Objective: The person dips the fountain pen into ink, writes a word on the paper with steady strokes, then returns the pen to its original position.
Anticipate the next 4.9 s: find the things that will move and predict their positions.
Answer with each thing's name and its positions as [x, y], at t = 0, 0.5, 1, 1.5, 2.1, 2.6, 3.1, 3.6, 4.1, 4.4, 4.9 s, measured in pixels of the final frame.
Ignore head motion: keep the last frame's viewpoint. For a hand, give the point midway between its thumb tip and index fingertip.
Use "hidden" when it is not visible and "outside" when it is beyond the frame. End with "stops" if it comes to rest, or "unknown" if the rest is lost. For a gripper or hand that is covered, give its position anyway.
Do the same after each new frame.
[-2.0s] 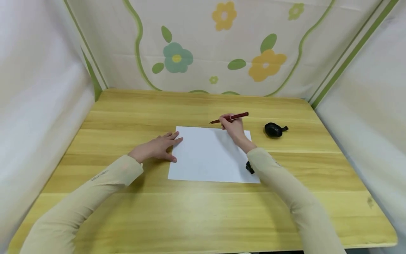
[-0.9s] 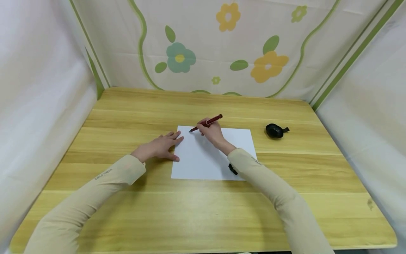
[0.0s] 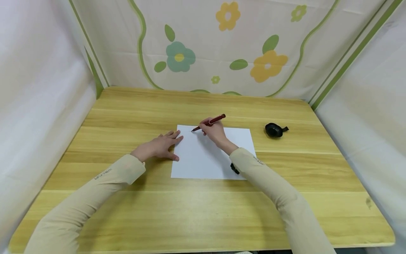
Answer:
dark red fountain pen: [209, 123] [214, 124] [218, 124] [224, 123] [233, 124] [239, 124] [243, 125] [249, 126] [253, 127] [256, 127] [260, 128]
right hand: [200, 124] [204, 125] [209, 125] [215, 125] [223, 125] [229, 125] [234, 125] [240, 126] [245, 126] [247, 127] [251, 127]

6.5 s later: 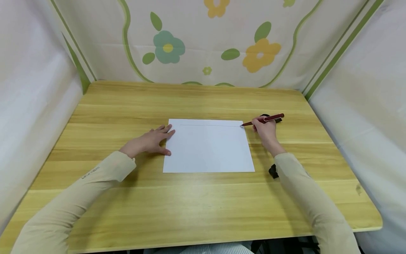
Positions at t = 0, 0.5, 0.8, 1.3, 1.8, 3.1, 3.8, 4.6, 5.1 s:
dark red fountain pen: [263, 121] [232, 110] [225, 112] [225, 113] [225, 115] [226, 120] [225, 123] [224, 128] [223, 132]
right hand: [253, 119] [224, 111] [217, 113] [216, 114] [216, 115] [217, 121] [216, 125] [214, 130] [213, 134]

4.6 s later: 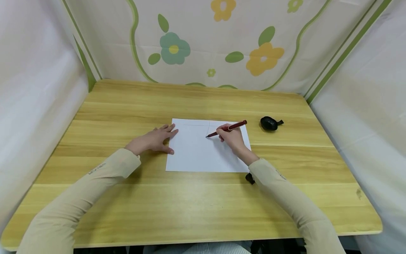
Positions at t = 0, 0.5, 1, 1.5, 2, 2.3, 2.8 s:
dark red fountain pen: [227, 129] [226, 132] [224, 136] [223, 139] [218, 144] [216, 147] [212, 151]
right hand: [218, 130] [216, 134] [214, 138] [212, 142] [208, 148] [205, 152] [201, 157]

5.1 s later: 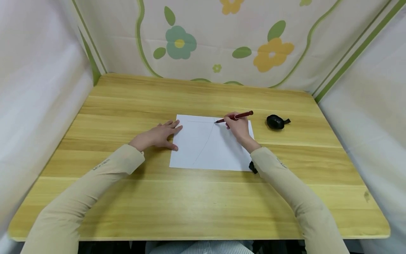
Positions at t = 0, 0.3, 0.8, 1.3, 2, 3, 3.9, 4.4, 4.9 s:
dark red fountain pen: [235, 117] [235, 117] [235, 118] [236, 119] [237, 121] [240, 123] [243, 126] [244, 127] [246, 129]
right hand: [225, 117] [225, 118] [226, 119] [227, 120] [228, 121] [230, 123] [233, 126] [235, 128] [236, 129]

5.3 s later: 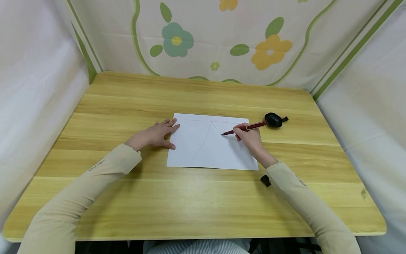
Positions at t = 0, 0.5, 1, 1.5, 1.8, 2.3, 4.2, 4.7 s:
dark red fountain pen: [244, 128] [246, 130] [248, 132] [250, 134] [252, 136] [254, 137] [263, 144] [265, 146]
right hand: [235, 129] [236, 131] [238, 133] [239, 134] [241, 136] [243, 138] [251, 145] [253, 147]

